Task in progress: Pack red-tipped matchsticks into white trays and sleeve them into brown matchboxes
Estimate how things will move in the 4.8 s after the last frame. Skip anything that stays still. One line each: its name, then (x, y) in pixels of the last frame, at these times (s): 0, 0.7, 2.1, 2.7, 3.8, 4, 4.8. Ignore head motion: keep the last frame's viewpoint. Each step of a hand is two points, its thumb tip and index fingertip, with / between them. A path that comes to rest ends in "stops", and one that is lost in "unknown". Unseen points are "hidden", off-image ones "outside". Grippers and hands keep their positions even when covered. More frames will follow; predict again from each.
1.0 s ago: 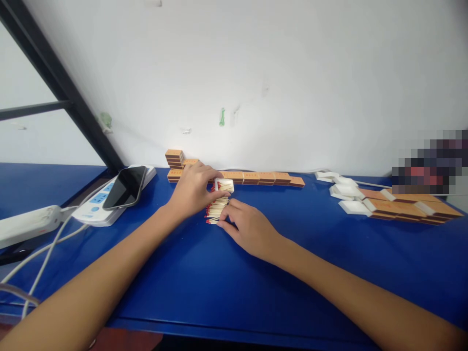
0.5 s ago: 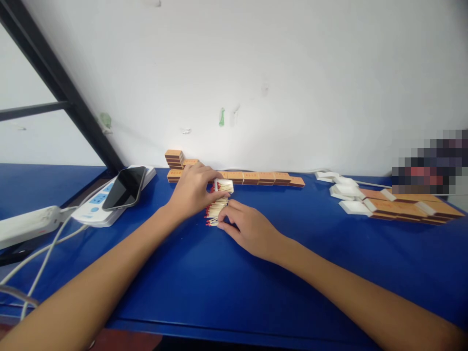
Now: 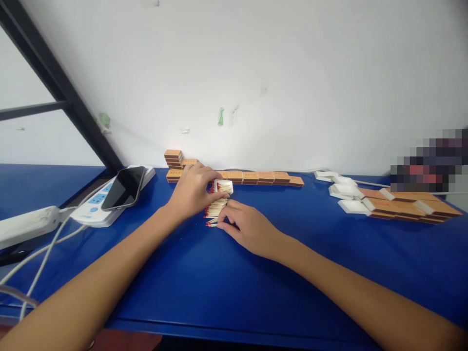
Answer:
white matchbox tray: (224, 186) (236, 199) (225, 187) (234, 197) (223, 187) (227, 192) (225, 186)
red-tipped matchstick: (213, 225) (236, 194) hidden hidden hidden hidden hidden
red-tipped matchstick: hidden (217, 220) (213, 223) (235, 194) hidden hidden hidden
red-tipped matchstick: hidden hidden hidden (215, 218) (220, 223) (230, 199) hidden
left hand: (227, 193)/(222, 181) (242, 206)/(235, 193) (228, 193)/(223, 183) (239, 207)/(233, 190) (227, 193)/(221, 183) (231, 199)/(226, 187) (227, 192)/(222, 182)
right hand: (221, 223)/(222, 227) (244, 193)/(244, 197) (221, 222)/(222, 223) (244, 192)/(245, 196) (226, 219)/(228, 222) (239, 199)/(241, 202) (222, 219)/(219, 220)

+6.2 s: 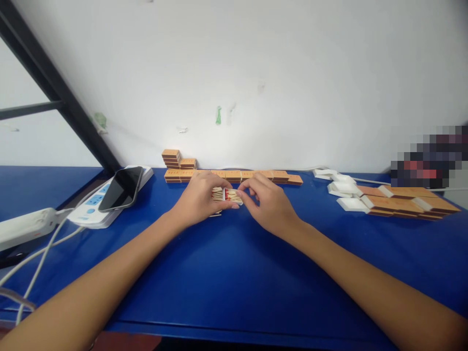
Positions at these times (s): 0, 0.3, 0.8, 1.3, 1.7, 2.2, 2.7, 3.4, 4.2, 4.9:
white matchbox tray: (233, 196) (223, 186) (222, 186) (222, 186) (233, 198) (237, 203) (238, 205) (235, 198) (221, 185) (229, 195)
red-tipped matchstick: (215, 214) (215, 214) (212, 216) (213, 223) (234, 194) hidden hidden hidden hidden hidden
red-tipped matchstick: hidden hidden hidden hidden hidden hidden hidden hidden (210, 216) (231, 191)
left hand: (239, 207)/(232, 190) (226, 192)/(220, 182) (223, 191)/(219, 183) (225, 192)/(219, 183) (238, 209)/(232, 192) (244, 217)/(236, 199) (245, 218)/(237, 201) (241, 210)/(235, 194) (224, 191)/(217, 180) (234, 204)/(227, 190)
right hand: (242, 192)/(241, 194) (225, 212)/(223, 214) (220, 218)/(217, 219) (221, 219)/(222, 222) (241, 192)/(241, 196) (239, 203)/(243, 202) (241, 202)/(246, 206) (241, 199)/(245, 202) (219, 216)/(218, 218) (241, 192)/(240, 196)

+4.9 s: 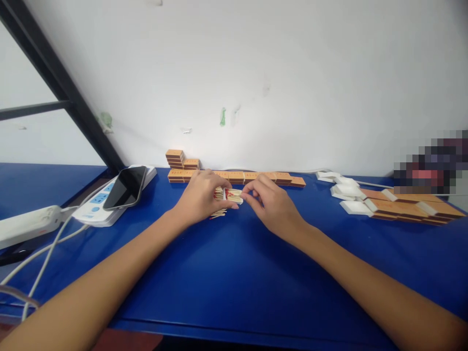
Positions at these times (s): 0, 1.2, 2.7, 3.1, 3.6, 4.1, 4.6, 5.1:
white matchbox tray: (233, 196) (225, 186) (232, 193) (226, 187) (225, 187) (224, 188) (235, 199) (234, 195)
red-tipped matchstick: hidden hidden (219, 217) (219, 217) (217, 217) (221, 220) (236, 201) hidden
left hand: (237, 205)/(231, 191) (228, 195)/(222, 183) (237, 202)/(230, 189) (229, 195)/(222, 184) (227, 195)/(222, 182) (227, 195)/(222, 184) (241, 209)/(234, 194) (241, 207)/(233, 191)
right hand: (245, 193)/(244, 197) (228, 218)/(227, 220) (241, 195)/(242, 199) (226, 218)/(221, 218) (225, 217)/(223, 219) (228, 217)/(230, 219) (240, 201)/(243, 202) (245, 197)/(247, 200)

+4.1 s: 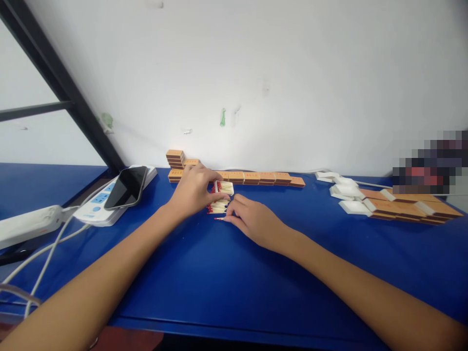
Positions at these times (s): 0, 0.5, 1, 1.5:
white matchbox tray: (224, 188) (235, 199) (234, 195) (234, 193)
red-tipped matchstick: (221, 219) (236, 201) hidden hidden
left hand: (227, 195)/(222, 184) (241, 209)/(235, 194) (241, 207)/(233, 191) (240, 203)/(232, 189)
right hand: (228, 216)/(230, 219) (240, 201)/(243, 202) (245, 197)/(247, 200) (247, 191)/(246, 194)

